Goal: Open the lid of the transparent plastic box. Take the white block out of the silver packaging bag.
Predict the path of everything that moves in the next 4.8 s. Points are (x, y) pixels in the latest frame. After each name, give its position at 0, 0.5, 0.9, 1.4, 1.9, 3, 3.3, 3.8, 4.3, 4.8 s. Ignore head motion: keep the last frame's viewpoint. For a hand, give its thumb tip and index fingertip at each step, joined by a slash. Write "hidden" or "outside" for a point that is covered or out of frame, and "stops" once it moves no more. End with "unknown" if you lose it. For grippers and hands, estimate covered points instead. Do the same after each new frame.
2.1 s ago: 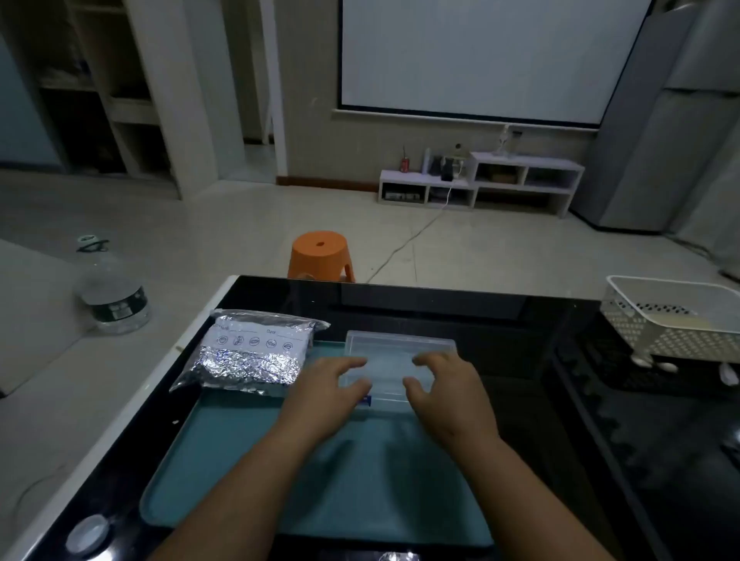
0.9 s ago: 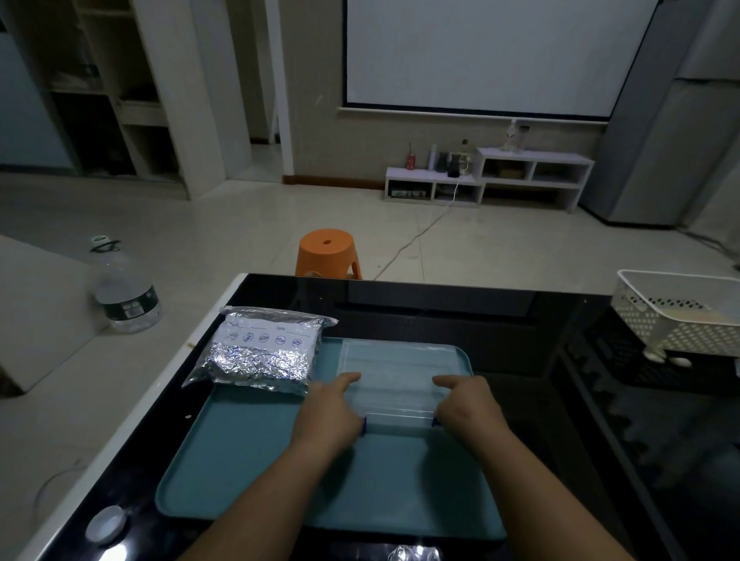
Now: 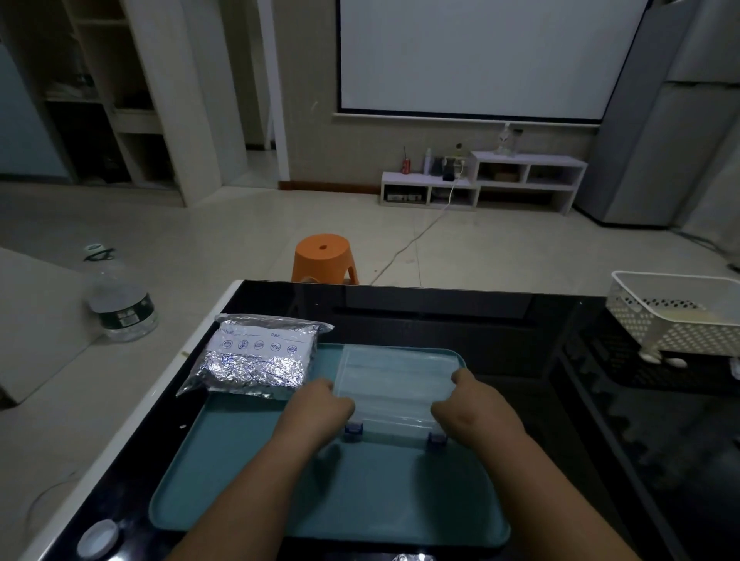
silver foil zip bag: (257, 356) (257, 356) (257, 356) (257, 356) (257, 356) (395, 353) (387, 382) (382, 387) (407, 448) (365, 409)
left hand: (344, 406)/(340, 404) (344, 357)/(336, 362) (350, 364)/(334, 302) (328, 402)/(341, 374) (299, 409)/(316, 374) (389, 401)/(405, 398) (328, 335)/(323, 319) (303, 325)/(308, 328) (358, 349)/(362, 354) (304, 330)/(314, 337)
right hand: (442, 405)/(454, 378) (461, 358)/(458, 368) (469, 344)/(482, 300) (419, 400)/(413, 382) (426, 397)/(428, 392) (428, 377)/(422, 371) (436, 385)/(430, 382) (441, 338)/(442, 331) (373, 344)/(372, 346) (401, 338)/(404, 351)

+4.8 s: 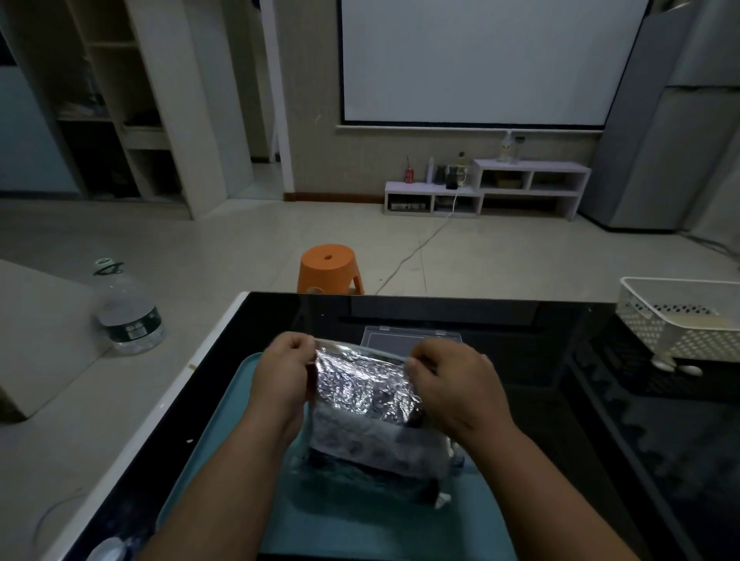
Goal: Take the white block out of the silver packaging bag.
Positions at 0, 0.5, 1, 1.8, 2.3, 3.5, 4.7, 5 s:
silver foil zip bag: (373, 422) (339, 390) (353, 360) (301, 345) (294, 359) (278, 376) (281, 373) (282, 369)
loose pile of white pads: hidden hidden hidden (291, 355) (281, 396) hidden hidden (242, 429)
left hand: (310, 342)/(321, 349) (259, 335)/(269, 332) (292, 319)/(302, 323) (263, 341)/(267, 337) (208, 363)/(224, 337) (246, 339)/(243, 342) (245, 325)/(248, 344) (248, 344)/(250, 344)
right hand: (409, 350)/(411, 362) (385, 371)/(405, 339) (385, 358)/(387, 342) (375, 344)/(357, 352) (327, 360)/(333, 335) (300, 331)/(318, 320) (290, 349)/(316, 331) (311, 341)/(311, 346)

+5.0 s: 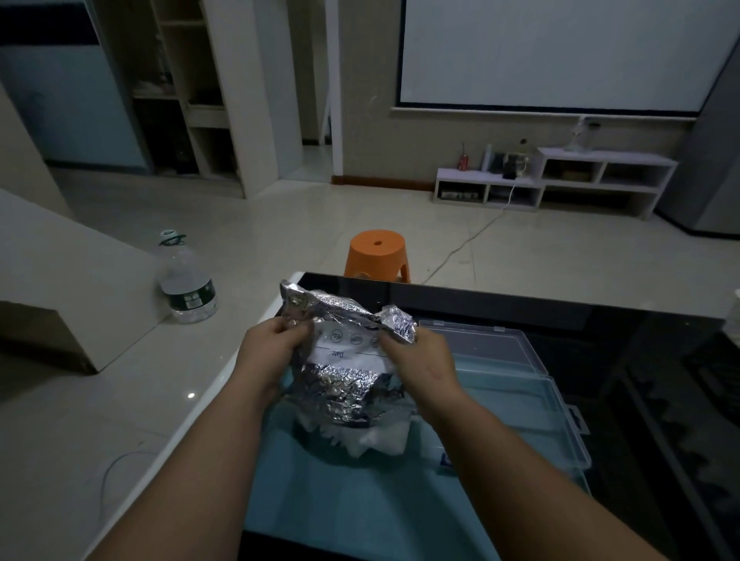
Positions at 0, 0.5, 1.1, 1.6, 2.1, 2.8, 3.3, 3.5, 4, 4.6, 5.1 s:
silver foil zip bag: (348, 357) (350, 356) (355, 347) (353, 334) stops
thick stack of white pads: (376, 437) (370, 437) (370, 437) (370, 437) (370, 437) (358, 434) (357, 432) (355, 434) (369, 420) (456, 385) (472, 365)
left hand: (312, 327)/(315, 328) (317, 329)/(318, 327) (313, 343)/(308, 334) (313, 346)/(310, 338) (347, 384)/(350, 383) (342, 372)/(351, 372) (346, 366)/(355, 366) (349, 366)/(357, 367) (351, 357)/(360, 356) (386, 362)/(403, 352) (432, 360)/(426, 345)
right hand: (380, 331)/(380, 336) (393, 329)/(399, 351) (399, 338)/(397, 350) (400, 352)/(394, 341) (390, 431)/(384, 396) (376, 442)/(359, 398) (376, 453)/(353, 404) (375, 449)/(360, 415) (378, 427)/(370, 403) (449, 407)/(461, 395) (466, 375)/(470, 351)

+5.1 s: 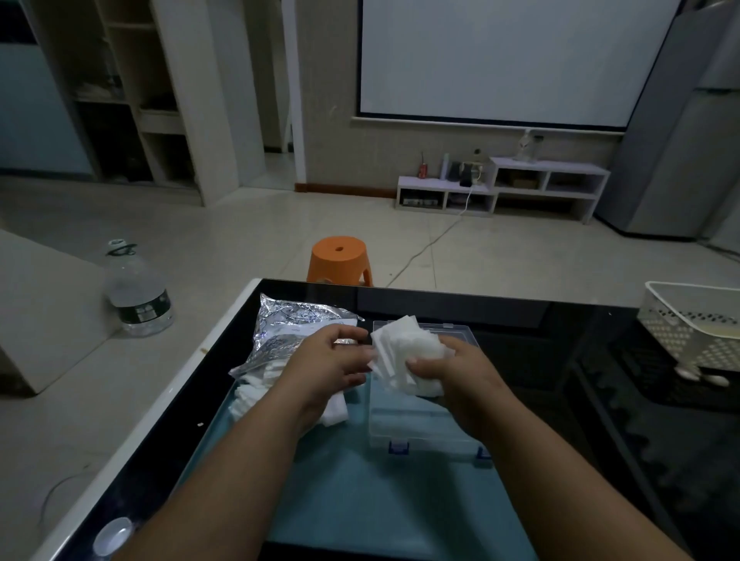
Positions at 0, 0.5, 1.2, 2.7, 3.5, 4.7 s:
thick stack of white pads: (408, 355) (414, 339) (399, 353) (395, 349) (385, 388) (391, 365)
left hand: (375, 354)/(370, 340) (356, 353)/(356, 336) (368, 356)/(370, 332) (375, 350)/(375, 322) (378, 346)/(387, 360) (379, 367)/(389, 345)
right hand: (405, 365)/(411, 343) (415, 344)/(421, 325) (397, 361)/(403, 340) (400, 346)/(406, 336) (379, 408)/(388, 388) (415, 349)/(418, 347)

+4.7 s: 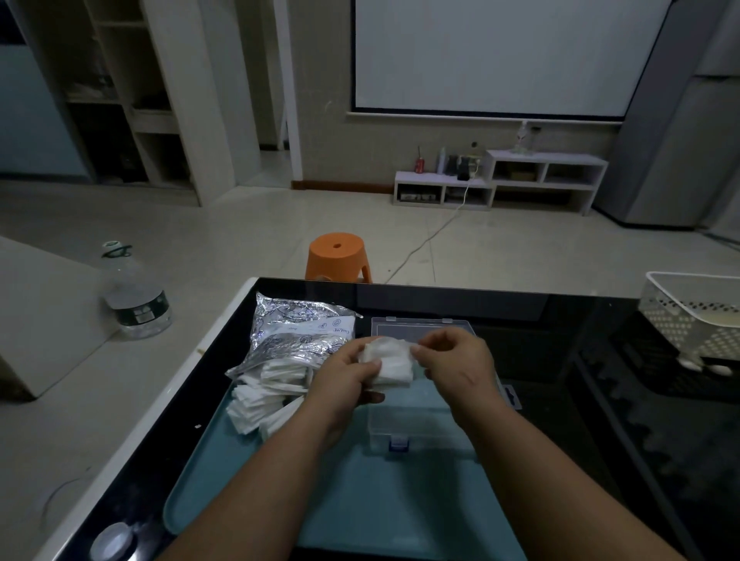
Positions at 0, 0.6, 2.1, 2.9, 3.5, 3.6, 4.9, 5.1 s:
thick stack of white pads: (390, 362) (386, 375) (392, 355) (388, 379) (388, 385) (387, 385) hidden hidden
small stack of white pads: (281, 419) (281, 419) (281, 419) (281, 419) (281, 419) (281, 419) (289, 430) (299, 422)
left hand: (378, 365)/(388, 342) (370, 368)/(384, 340) (378, 348)/(377, 348) (368, 361)/(377, 357) (373, 376)/(381, 373) (372, 375)/(381, 371) (311, 414)/(285, 404) (303, 438)/(284, 404)
right hand: (414, 345)/(417, 343) (387, 383)/(394, 367) (399, 352)/(399, 351) (390, 366)/(396, 363) (393, 379)/(390, 368) (395, 379)/(389, 369) (346, 387)/(344, 388) (340, 398)/(327, 389)

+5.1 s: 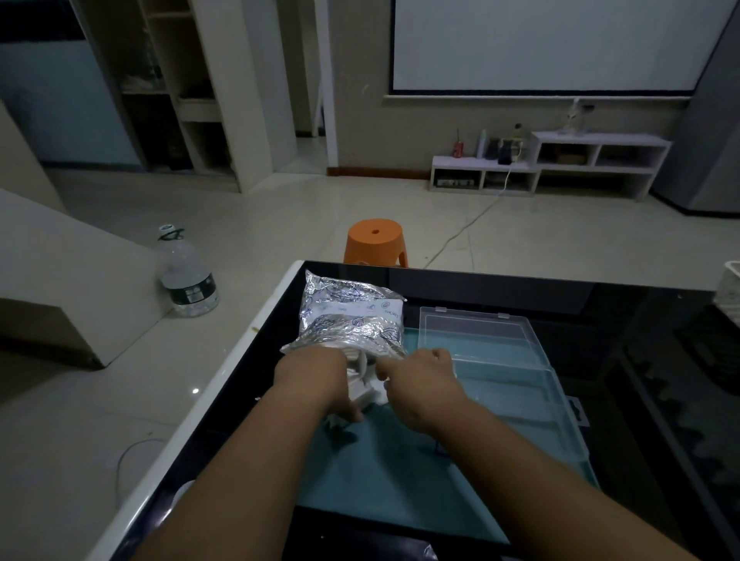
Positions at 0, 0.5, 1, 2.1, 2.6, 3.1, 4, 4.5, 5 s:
small stack of white pads: (354, 400) (346, 390) (385, 353) (395, 397) (407, 367) (410, 337) (431, 341) (429, 346) (432, 379)
thin white pad: (378, 387) (382, 387) (431, 363) (442, 359) (457, 343) (452, 344) (445, 341) (439, 344) (439, 377)
left hand: (359, 415)/(339, 382) (347, 388)/(338, 383) (380, 351)/(375, 364) (381, 391)/(388, 378) (405, 384)/(410, 347) (416, 341)/(422, 326) (428, 358)/(428, 324) (418, 352)/(426, 337) (417, 352)/(427, 347)
right hand: (394, 379)/(380, 370) (396, 378)/(380, 375) (447, 366)/(442, 362) (459, 364)/(454, 334) (469, 346)/(464, 329) (463, 344)/(456, 333) (448, 340)/(452, 328) (438, 358)/(442, 336) (433, 399)/(431, 371)

